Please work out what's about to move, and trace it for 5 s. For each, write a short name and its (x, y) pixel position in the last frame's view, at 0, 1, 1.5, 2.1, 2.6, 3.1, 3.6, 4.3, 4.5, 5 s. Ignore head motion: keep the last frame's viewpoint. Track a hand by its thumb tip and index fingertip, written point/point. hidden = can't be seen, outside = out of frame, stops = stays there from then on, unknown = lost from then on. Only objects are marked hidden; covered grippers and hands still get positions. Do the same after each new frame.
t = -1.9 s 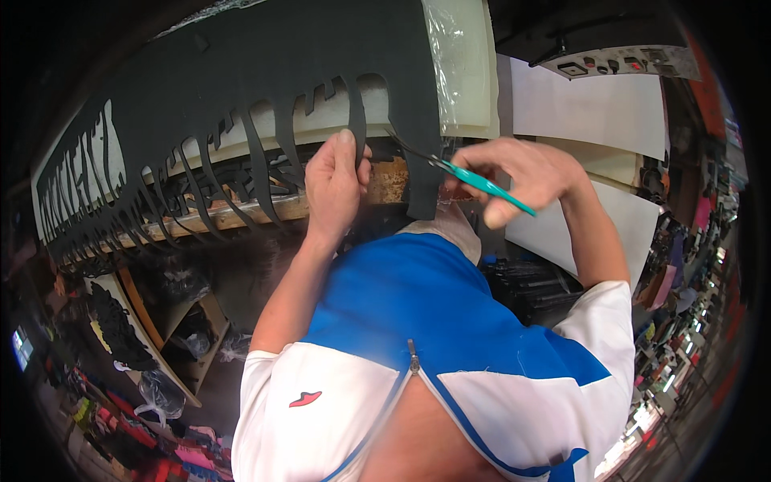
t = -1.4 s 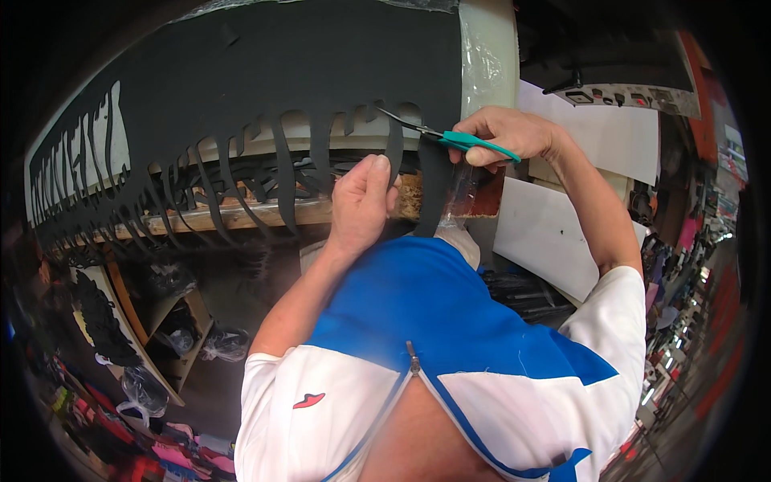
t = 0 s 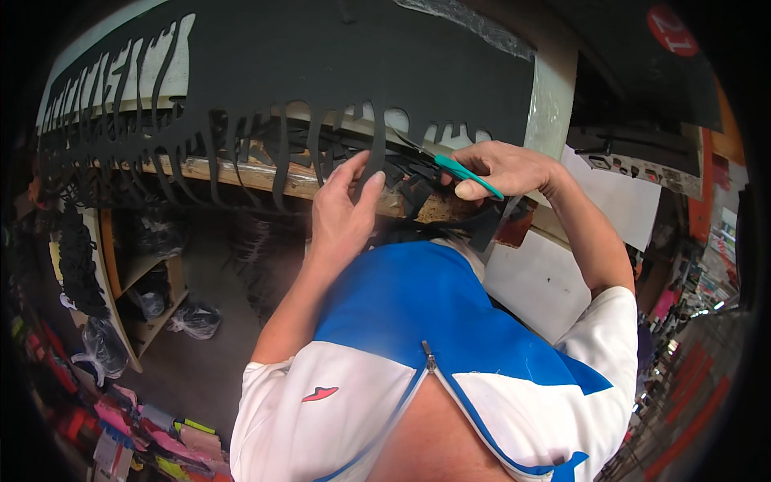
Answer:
teal-handled scissors: (438, 160) (366, 172) (328, 171) (298, 177) (245, 168) (227, 163) (227, 176) (226, 172) (222, 184) (175, 190)
black die-cut rubber sheet: (277, 90) (231, 112) (213, 122) (197, 124) (193, 117) (190, 118) (206, 131) (191, 130) (201, 132) (199, 118)
left hand: (371, 177)/(364, 160) (308, 187)/(306, 167) (268, 192)/(261, 174) (220, 192)/(214, 184) (222, 198)/(224, 194) (181, 180)/(188, 178) (197, 187)/(196, 185) (170, 199)/(168, 199) (170, 194)/(176, 192) (150, 170)/(165, 176)
right hand: (452, 194)/(456, 192) (368, 210)/(397, 200) (326, 212)/(371, 193) (294, 225)/(336, 195) (231, 199)/(281, 190) (214, 201)/(252, 195) (202, 213)/(261, 194) (216, 203)/(253, 188) (208, 215)/(247, 203) (152, 206)/(195, 220)

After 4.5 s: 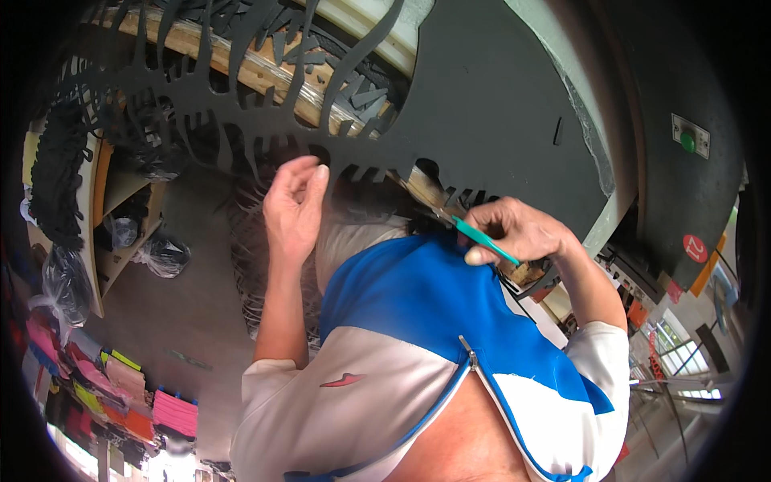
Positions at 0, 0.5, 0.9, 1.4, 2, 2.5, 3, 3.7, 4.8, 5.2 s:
teal-handled scissors: (457, 223) (426, 214) (409, 188) (404, 165) (471, 60) (472, 16) (443, 8) outside outside outside
black die-cut rubber sheet: (404, 120) (414, 106) (418, 104) (420, 92) (380, 25) outside outside outside outside outside
left hand: (324, 168)/(314, 160) (339, 136)/(349, 153) (350, 144)/(351, 168) (346, 147)/(345, 173) (348, 41)/(330, 26) (360, 28)/(362, 19) (348, 28)/(349, 16) (286, 19)/(290, 18) (233, 25)/(224, 23) (176, 23)/(153, 6)
right hand: (460, 262)/(473, 253) (455, 254)/(410, 245) (432, 206)/(384, 218) (413, 170)/(385, 205) (474, 99)/(449, 96) (485, 12)/(465, 65) (435, 16)/(466, 57) outside/(388, 22) outside outside

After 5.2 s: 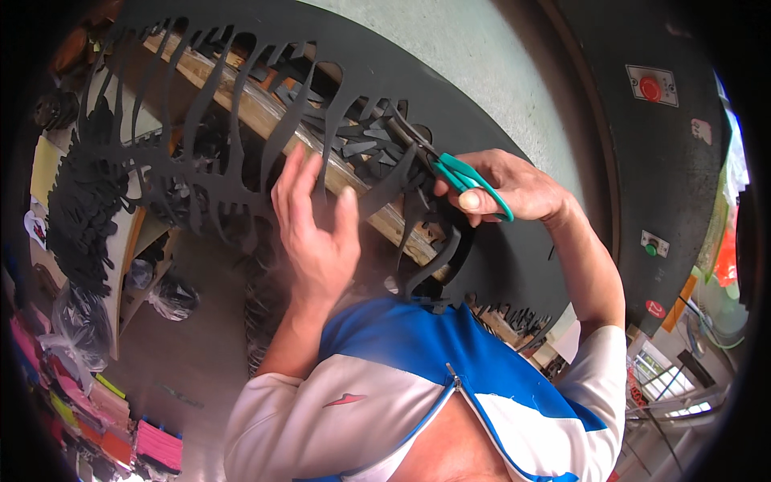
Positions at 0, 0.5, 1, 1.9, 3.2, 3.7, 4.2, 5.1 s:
teal-handled scissors: (442, 163) (367, 126) (335, 91) (253, 67) (221, 41) (177, 64) (222, 72) (135, 69)
black die-cut rubber sheet: (395, 163) (352, 145) (316, 114) (255, 110) (203, 126) (193, 125) (204, 148) (144, 115)
left hand: (348, 192)/(321, 156) (323, 165)/(322, 141) (289, 134)/(262, 100) (237, 133)/(228, 115) (159, 91)/(141, 87) (153, 105)/(159, 97) (161, 105)/(143, 101) (130, 95)/(127, 82)
right hand: (451, 203)/(450, 204) (365, 135)/(390, 172) (327, 103)/(386, 139) (233, 76)/(305, 113) (204, 61)/(274, 71) (156, 75)/(220, 91) (210, 103)/(259, 104) (111, 87)/(181, 79)

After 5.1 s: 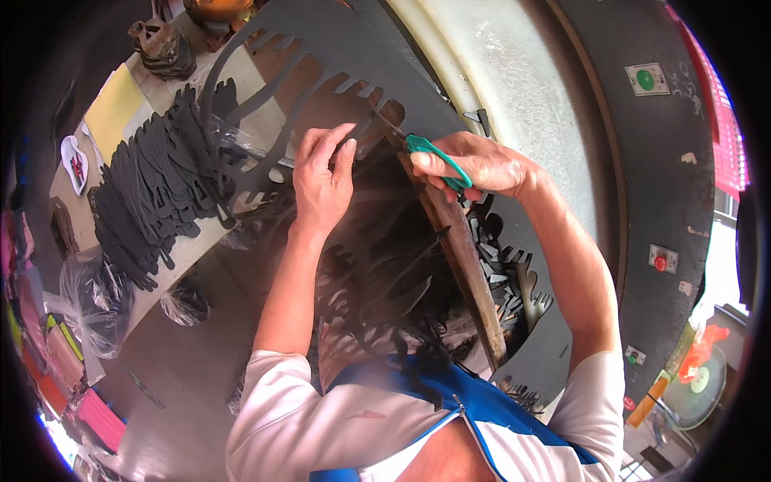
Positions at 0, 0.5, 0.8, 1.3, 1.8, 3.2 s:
teal-handled scissors: (413, 145) (378, 128) (342, 104) (319, 98) (311, 82) (255, 71)
black die-cut rubber sheet: (410, 199) (386, 187) (376, 184) (357, 182) (347, 171) (319, 162)
left hand: (351, 141)/(350, 123) (311, 109)/(274, 71) (298, 115)/(276, 77) (284, 115)/(269, 79) (278, 119)/(261, 81) (233, 119)/(206, 78)
right hand: (407, 155)/(442, 185) (369, 152)/(397, 170) (317, 111)/(353, 147) (301, 101)/(344, 149) (291, 93)/(326, 120) (238, 51)/(269, 108)

